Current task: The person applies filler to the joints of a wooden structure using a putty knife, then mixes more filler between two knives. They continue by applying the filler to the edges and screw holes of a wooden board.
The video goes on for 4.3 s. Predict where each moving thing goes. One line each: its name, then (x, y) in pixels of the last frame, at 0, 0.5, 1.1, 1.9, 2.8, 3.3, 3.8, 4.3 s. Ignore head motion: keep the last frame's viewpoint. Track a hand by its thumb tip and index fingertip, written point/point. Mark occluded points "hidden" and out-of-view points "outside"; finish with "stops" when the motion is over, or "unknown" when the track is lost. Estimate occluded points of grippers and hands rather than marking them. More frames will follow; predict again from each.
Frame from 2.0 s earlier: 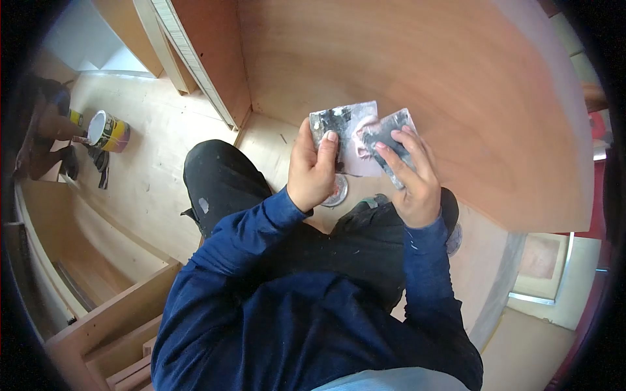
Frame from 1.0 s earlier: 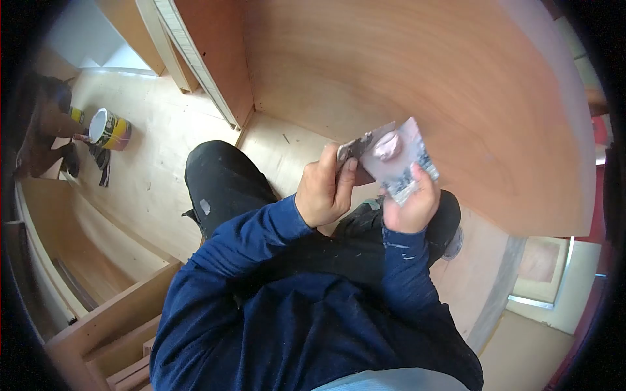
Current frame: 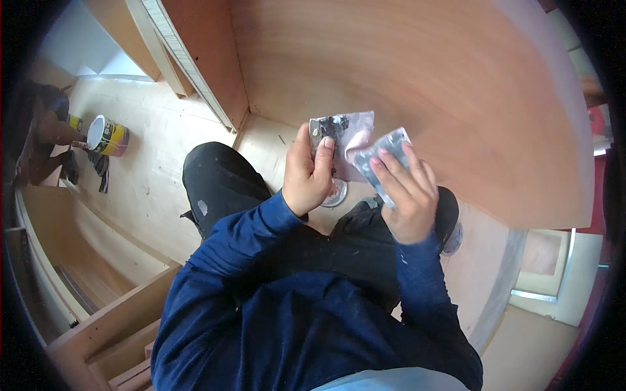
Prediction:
metal putty scraper with dark patch: (342, 140) (337, 135) (349, 138) (346, 144) (338, 138) (326, 150) (322, 158) (499, 128)
gray metal putty scraper: (384, 163) (379, 158) (380, 169) (402, 151) (362, 193) (366, 170) (370, 172) (386, 214)
left hand: (330, 137)/(332, 131) (316, 128)/(323, 115) (333, 153)/(327, 143) (327, 143)/(327, 135) (321, 137)/(319, 125) (317, 136)/(320, 120) (327, 137)/(326, 142) (507, 63)/(475, 114)
right hand: (399, 186)/(381, 158) (389, 173)/(378, 144) (397, 163)/(389, 152) (399, 164)/(414, 148) (359, 206)/(356, 183) (364, 186)/(364, 160) (358, 182)/(353, 187) (389, 228)/(389, 216)

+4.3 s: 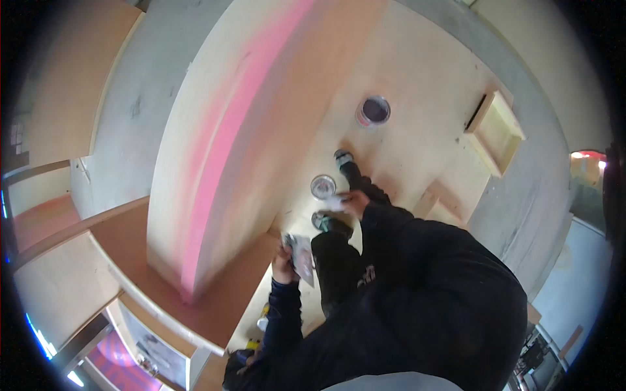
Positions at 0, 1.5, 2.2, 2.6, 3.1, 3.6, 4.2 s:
metal putty scraper with dark patch: (300, 256) (451, 15) outside outside outside outside outside
gray metal putty scraper: (335, 202) (508, 128) hidden outside outside outside outside
left hand: (278, 251)/(293, 240) (456, 19)/(446, 12) outside outside outside outside outside
right hand: (341, 204)/(336, 198) (512, 134)/(510, 123) unknown

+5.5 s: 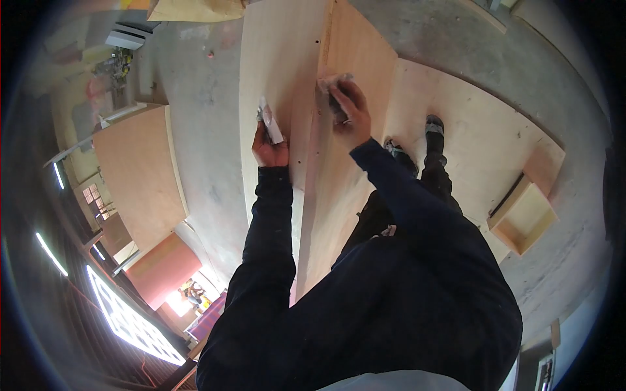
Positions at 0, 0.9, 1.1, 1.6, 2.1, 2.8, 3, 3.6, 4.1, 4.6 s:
metal putty scraper with dark patch: (269, 121) (272, 120) (279, 118) (277, 128) (254, 93) (281, 93) (279, 92) (290, 77) (267, 105) (276, 105)
gray metal putty scraper: (335, 94) (327, 144) (352, 143) (344, 131) (309, 119) (335, 44) (329, 78) (301, 90) (349, 15) (330, 114)
left hand: (260, 125)/(264, 116) (269, 123)/(268, 113) (261, 118)/(267, 107) (256, 136)/(257, 120) (234, 107)/(235, 97) (266, 94)/(271, 84) (265, 94)/(271, 85) (277, 90)/(288, 75) (251, 109)/(256, 95) (277, 107)/(274, 97)
right hand: (339, 110)/(330, 88) (344, 151)/(325, 133) (360, 151)/(341, 134) (358, 138)/(336, 126) (335, 130)/(299, 118) (345, 56)/(329, 32) (342, 93)/(324, 70) (311, 114)/(292, 99) (360, 28)/(342, 2) (342, 128)/(326, 99)

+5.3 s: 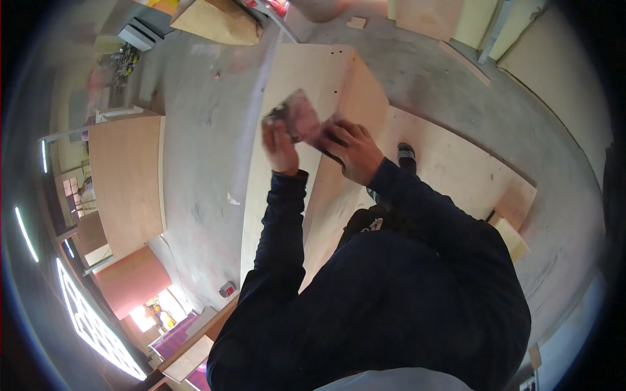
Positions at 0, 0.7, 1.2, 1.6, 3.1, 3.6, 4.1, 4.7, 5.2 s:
gray metal putty scraper: (328, 139) (361, 65) (368, 68) (361, 73) (348, 87) (357, 74) (361, 113) (370, 89) (347, 119)
left hand: (276, 123)/(277, 116) (285, 110)/(292, 101) (284, 109)/(293, 101) (291, 110)/(295, 103) (286, 112)/(293, 104) (292, 113)/(294, 106) (285, 111)/(291, 104) (286, 111)/(292, 103) (290, 109)/(297, 100)
right hand: (338, 150)/(319, 125) (366, 77)/(357, 56) (371, 83)/(360, 62) (365, 82)/(357, 61) (351, 92)/(352, 68) (360, 86)/(356, 62) (362, 122)/(351, 99) (369, 99)/(365, 77) (356, 128)/(345, 106)

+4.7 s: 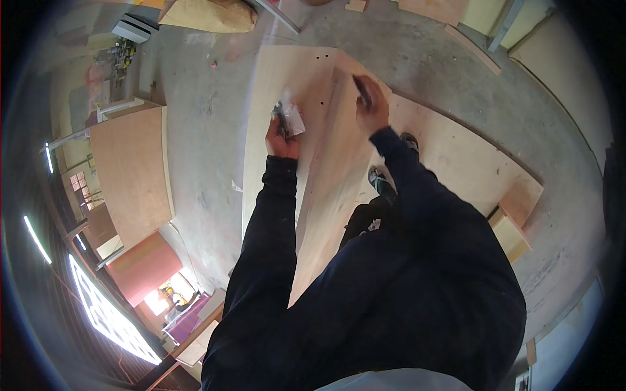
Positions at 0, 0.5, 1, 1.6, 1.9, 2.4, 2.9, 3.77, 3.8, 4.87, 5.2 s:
metal putty scraper with dark patch: (289, 117) (288, 115) (304, 122) (287, 162) (219, 176) (268, 193) (286, 132) (286, 132) (286, 132) stops
gray metal putty scraper: (362, 91) (337, 126) (330, 132) (311, 158) (284, 200) (267, 216) (316, 138) (339, 99) (335, 97) (324, 51) (332, 53)
left hand: (274, 115)/(281, 106) (277, 115)/(285, 104) (285, 127)/(292, 115) (272, 166)/(276, 161) (216, 189)/(215, 181) (255, 197)/(257, 185) (270, 146)/(269, 137) (275, 143)/(274, 137) (275, 142)/(274, 136) (278, 138)/(275, 133) (280, 139)/(279, 134)
right hand: (362, 101)/(356, 79) (347, 135)/(334, 113) (345, 143)/(329, 125) (334, 170)/(301, 160) (301, 202)/(270, 198) (277, 225)/(261, 216) (339, 149)/(309, 145) (354, 101)/(331, 105) (351, 99)/(328, 103) (338, 47)/(320, 45) (345, 41)/(323, 48)

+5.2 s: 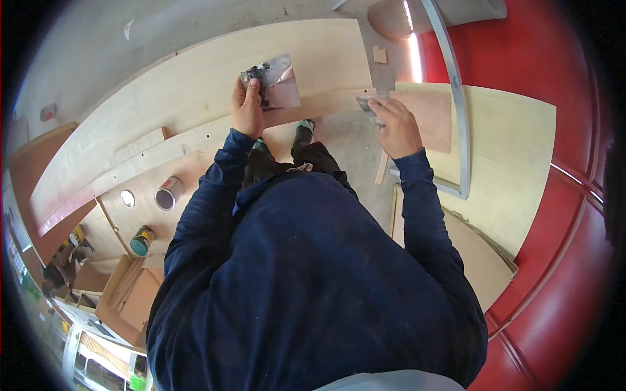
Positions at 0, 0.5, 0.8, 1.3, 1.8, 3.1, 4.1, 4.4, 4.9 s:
metal putty scraper with dark patch: (272, 83) (273, 84) (272, 83) (304, 99) (271, 80) (317, 96) (283, 88) (283, 90) (299, 98)
gray metal putty scraper: (373, 109) (369, 105) (369, 107) (350, 118) (367, 114) (374, 127) (376, 106) (373, 105) (367, 135)
left hand: (254, 80)/(258, 74) (254, 79)/(256, 71) (254, 78)/(255, 70) (283, 91)/(291, 83) (248, 81)/(260, 69) (297, 89)/(305, 79) (262, 84)/(265, 74) (263, 84)/(266, 75) (280, 92)/(287, 84)
right hand: (388, 120)/(376, 100) (382, 122)/(368, 100) (379, 124)/(366, 103) (363, 137)/(351, 112) (379, 132)/(368, 109) (382, 144)/(370, 118) (380, 123)/(372, 98) (378, 122)/(370, 98) (382, 144)/(370, 122)

